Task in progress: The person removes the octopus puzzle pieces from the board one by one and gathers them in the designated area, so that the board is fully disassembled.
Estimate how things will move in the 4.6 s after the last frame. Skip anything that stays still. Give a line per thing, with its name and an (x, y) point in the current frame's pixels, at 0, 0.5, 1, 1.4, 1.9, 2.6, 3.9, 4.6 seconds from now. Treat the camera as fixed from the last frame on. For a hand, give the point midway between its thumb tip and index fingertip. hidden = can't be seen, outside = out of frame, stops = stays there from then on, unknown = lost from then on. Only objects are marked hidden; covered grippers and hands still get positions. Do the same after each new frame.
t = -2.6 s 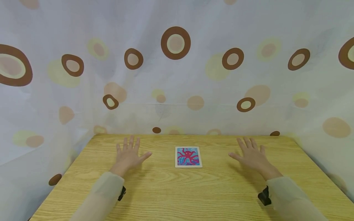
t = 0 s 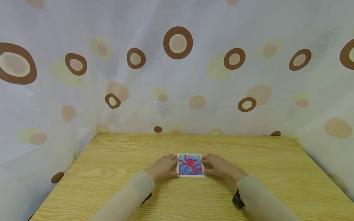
square wooden puzzle board: (191, 166) (193, 180) (194, 185) stops
light blue corner puzzle piece with a red tentacle: (183, 158) (183, 171) (184, 175) (184, 175) (184, 175) (184, 175) (188, 172) (218, 170)
blue edge puzzle piece with the top of the octopus head: (190, 158) (192, 171) (192, 175) stops
light blue corner puzzle piece with a red curve: (197, 158) (200, 171) (201, 175) stops
blue and magenta edge puzzle piece with tentacles: (183, 165) (184, 179) (184, 183) stops
red puzzle piece with the octopus body: (190, 164) (192, 178) (193, 183) stops
left hand: (184, 165) (185, 176) (185, 181) unknown
right hand: (205, 164) (208, 178) (209, 183) (200, 174) (189, 173) (189, 173) (194, 166) (221, 164)

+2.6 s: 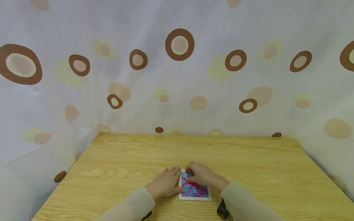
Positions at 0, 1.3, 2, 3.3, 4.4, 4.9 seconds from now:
light blue corner puzzle piece with a red tentacle: (185, 176) (189, 172) (219, 170) hidden (219, 170) (219, 170)
right hand: (191, 174) (195, 166) (222, 165) (204, 163) (193, 174) (195, 170)

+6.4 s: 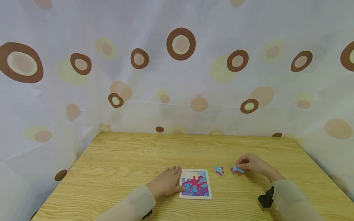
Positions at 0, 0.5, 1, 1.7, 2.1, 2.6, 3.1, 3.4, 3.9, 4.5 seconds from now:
light blue corner puzzle piece with a red curve: (202, 175) (202, 175) (202, 175) (202, 175) (202, 175) (202, 175) (202, 174) (202, 174) (203, 174) (216, 166)
right hand: (237, 163) (237, 165) (236, 165) (214, 162) (204, 171) (202, 175) (202, 173) (204, 171) (206, 169) (219, 159)

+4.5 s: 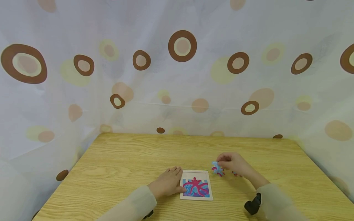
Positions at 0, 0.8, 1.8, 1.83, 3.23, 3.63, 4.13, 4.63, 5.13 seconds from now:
light blue corner puzzle piece with a red curve: (217, 167) (258, 172) (259, 176) stops
right hand: (219, 160) (259, 165) (258, 165) (257, 164) (193, 176) (192, 180) (193, 179) stops

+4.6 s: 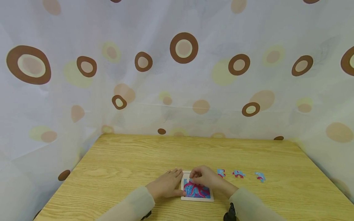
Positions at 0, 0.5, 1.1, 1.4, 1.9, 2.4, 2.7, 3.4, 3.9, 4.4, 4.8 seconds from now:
blue and magenta edge puzzle piece with tentacles: (188, 184) (188, 183) (198, 180) (214, 181) (226, 190) (226, 192) stops
right hand: (194, 177) (194, 177) (203, 172) (218, 175) (228, 183) (228, 185) (228, 184) (210, 176) (200, 181) stops

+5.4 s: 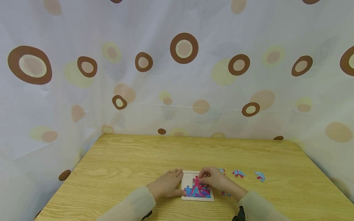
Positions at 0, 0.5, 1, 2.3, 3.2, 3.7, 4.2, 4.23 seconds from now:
red puzzle piece with the octopus body: (197, 182) (198, 182) (206, 178) (245, 191) (245, 193) (245, 193) hidden hidden
right hand: (202, 177) (202, 177) (212, 173) (248, 184) (244, 180) (220, 176) (206, 182) (206, 182)

